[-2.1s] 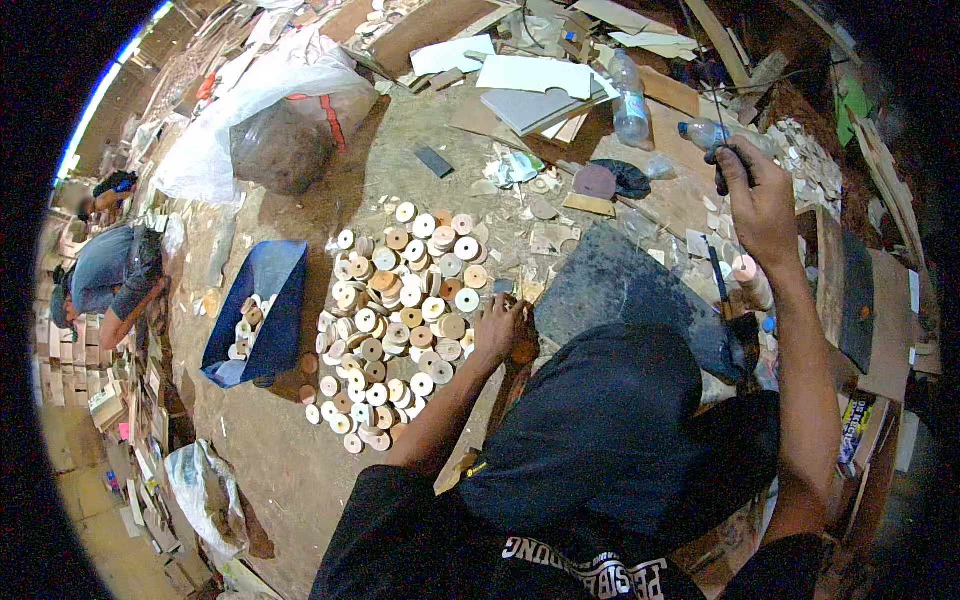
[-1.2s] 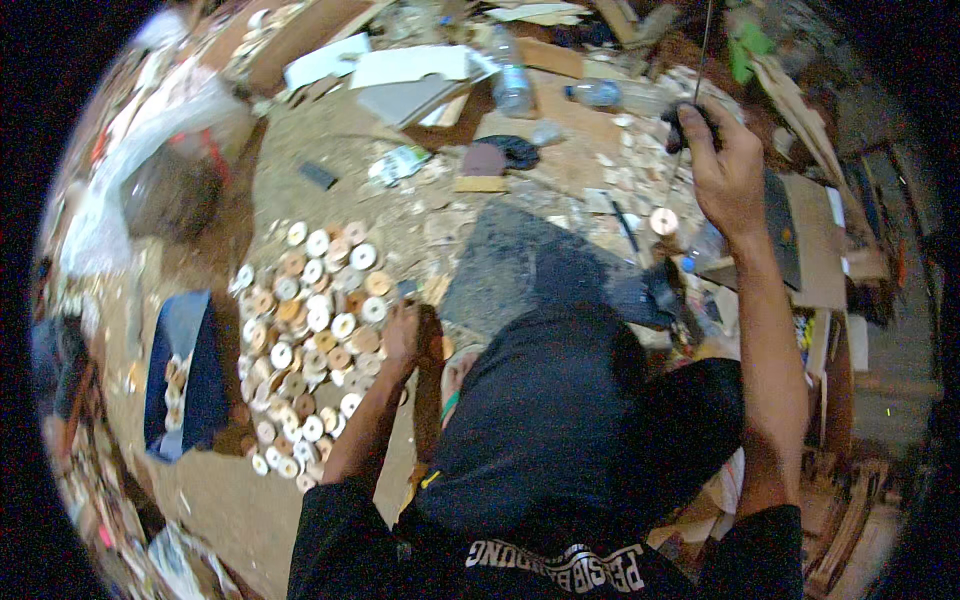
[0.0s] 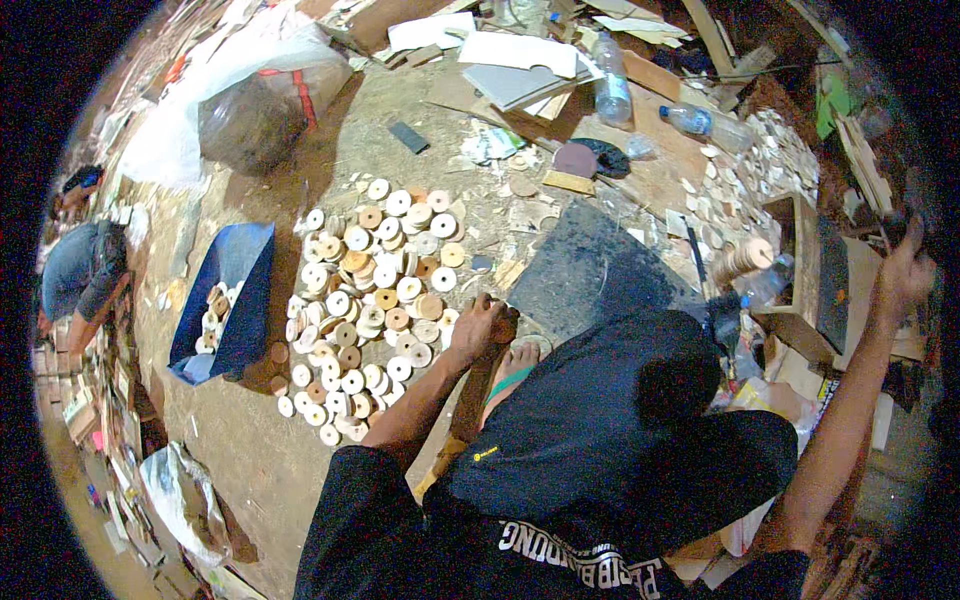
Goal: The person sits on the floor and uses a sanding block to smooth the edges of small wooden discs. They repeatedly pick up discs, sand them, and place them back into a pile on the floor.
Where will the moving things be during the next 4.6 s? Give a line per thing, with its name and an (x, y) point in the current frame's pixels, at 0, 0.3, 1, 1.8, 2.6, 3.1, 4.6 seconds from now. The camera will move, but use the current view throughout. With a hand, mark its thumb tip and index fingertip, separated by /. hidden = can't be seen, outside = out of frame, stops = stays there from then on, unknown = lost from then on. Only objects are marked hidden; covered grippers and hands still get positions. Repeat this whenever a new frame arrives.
thin metal rod threaded with wooden discs: (855, 229) (848, 251) (842, 250) (838, 243) (836, 243) (839, 243) (832, 219)
left hand: (499, 325)/(499, 309) (513, 337)/(515, 318) (510, 343)/(518, 330) (482, 321)/(489, 307) (465, 330)/(472, 318) (472, 317)/(472, 311) (447, 314)/(452, 308)
right hand: (912, 212)/(913, 222) (902, 238)/(898, 230) (896, 236)/(889, 227) (889, 227)/(881, 215) (887, 225)/(878, 217) (887, 226)/(882, 217) (849, 201)/(849, 184)

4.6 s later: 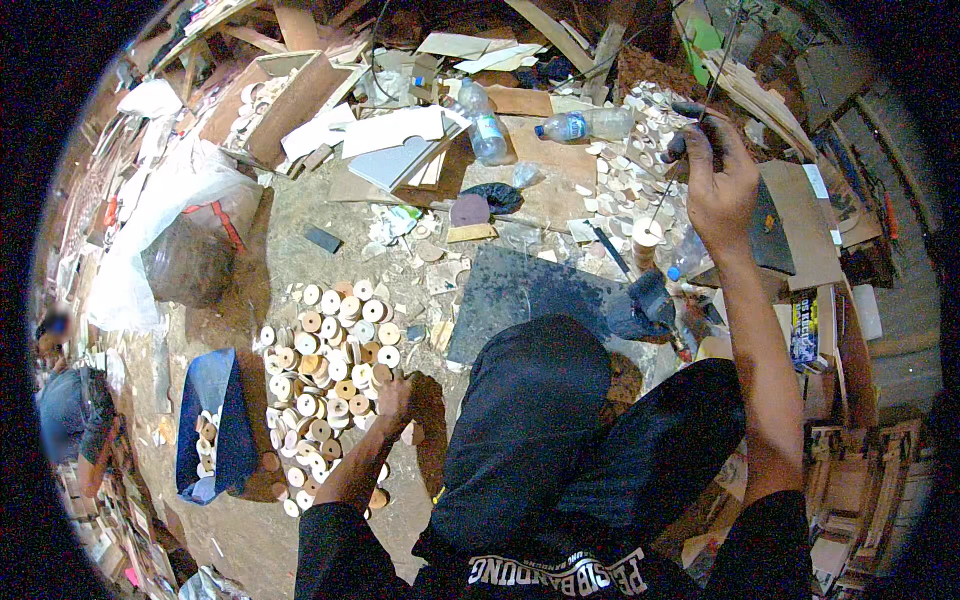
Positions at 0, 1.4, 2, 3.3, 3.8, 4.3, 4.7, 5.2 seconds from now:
thin metal rod threaded with wooden discs: (682, 157) (370, 292) (386, 308) (424, 265) (435, 243) (419, 216) stops
stack of wooden discs: (396, 381) (241, 351) (254, 339) (542, 252) hidden hidden hidden hidden
left hand: (407, 387)/(410, 381) (223, 369)/(225, 332) (274, 353)/(269, 325) (260, 263)/(283, 226) (312, 315)/(301, 302) (392, 377)/(390, 367) (392, 384)/(389, 365) (399, 428)/(387, 409)
right hand: (692, 131)/(686, 115) (458, 279)/(405, 280) (460, 298)/(413, 295) (488, 164)/(483, 145) (448, 245)/(440, 240) (453, 221)/(456, 219) stops

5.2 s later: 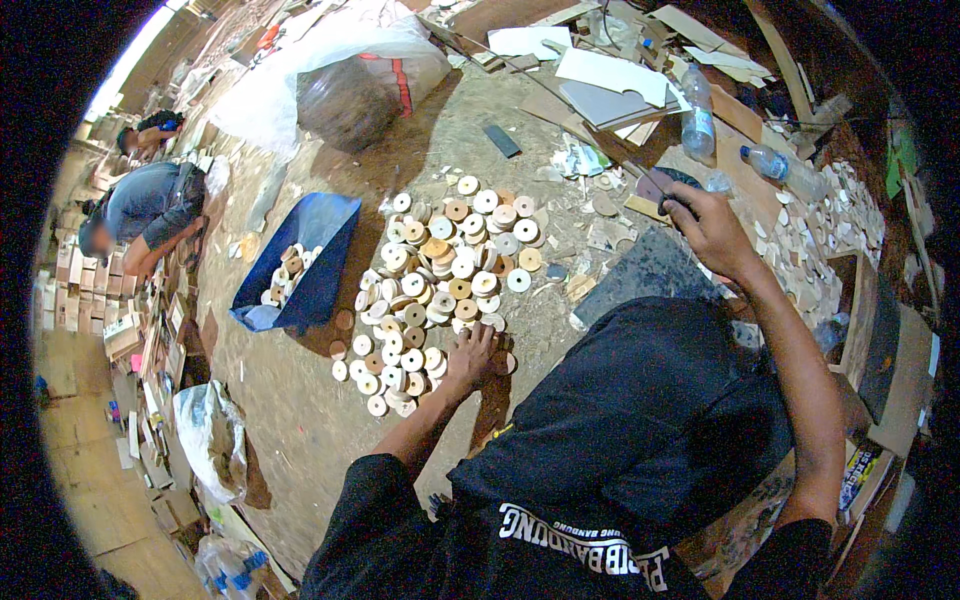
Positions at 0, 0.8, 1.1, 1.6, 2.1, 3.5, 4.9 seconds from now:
thin metal rod threaded with wooden discs: (642, 174) (643, 176) (648, 175) (655, 176) (652, 180) (650, 179) (578, 224)
stack of wooden discs: hidden hidden hidden hidden hidden (479, 303) (377, 181)
left hand: (489, 349)/(488, 327) (479, 341)/(479, 322) (480, 333)/(475, 313) (487, 330)/(475, 319) (482, 333)/(474, 321) (487, 325)/(490, 307) (400, 191)/(399, 164)
right hand: (669, 203)/(670, 202) (670, 210)/(670, 204) (674, 210)/(674, 206) (677, 213)/(670, 200) (676, 213)/(674, 212) (674, 217)/(672, 213) (659, 268)/(614, 234)

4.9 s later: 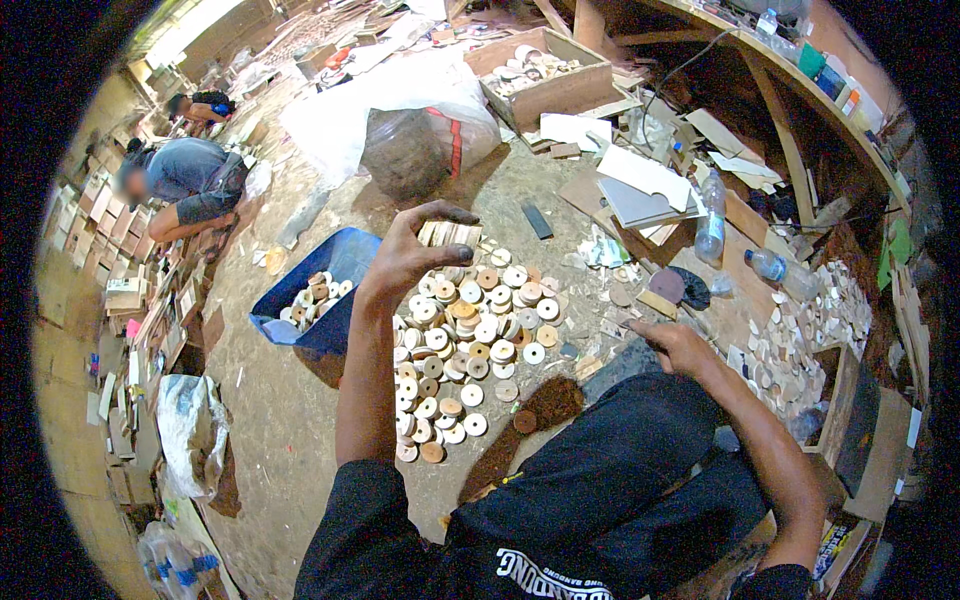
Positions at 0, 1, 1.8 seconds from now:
thin metal rod threaded with wooden discs: (600, 309) (606, 302) (669, 317)
stack of wooden discs: (450, 237) (481, 233) (633, 282)
left hand: (469, 252)/(471, 227) (504, 242)/(500, 224) (603, 214)/(620, 214)
right hand: (664, 355)/(630, 321) (655, 350)/(628, 312) (682, 321)/(679, 298)

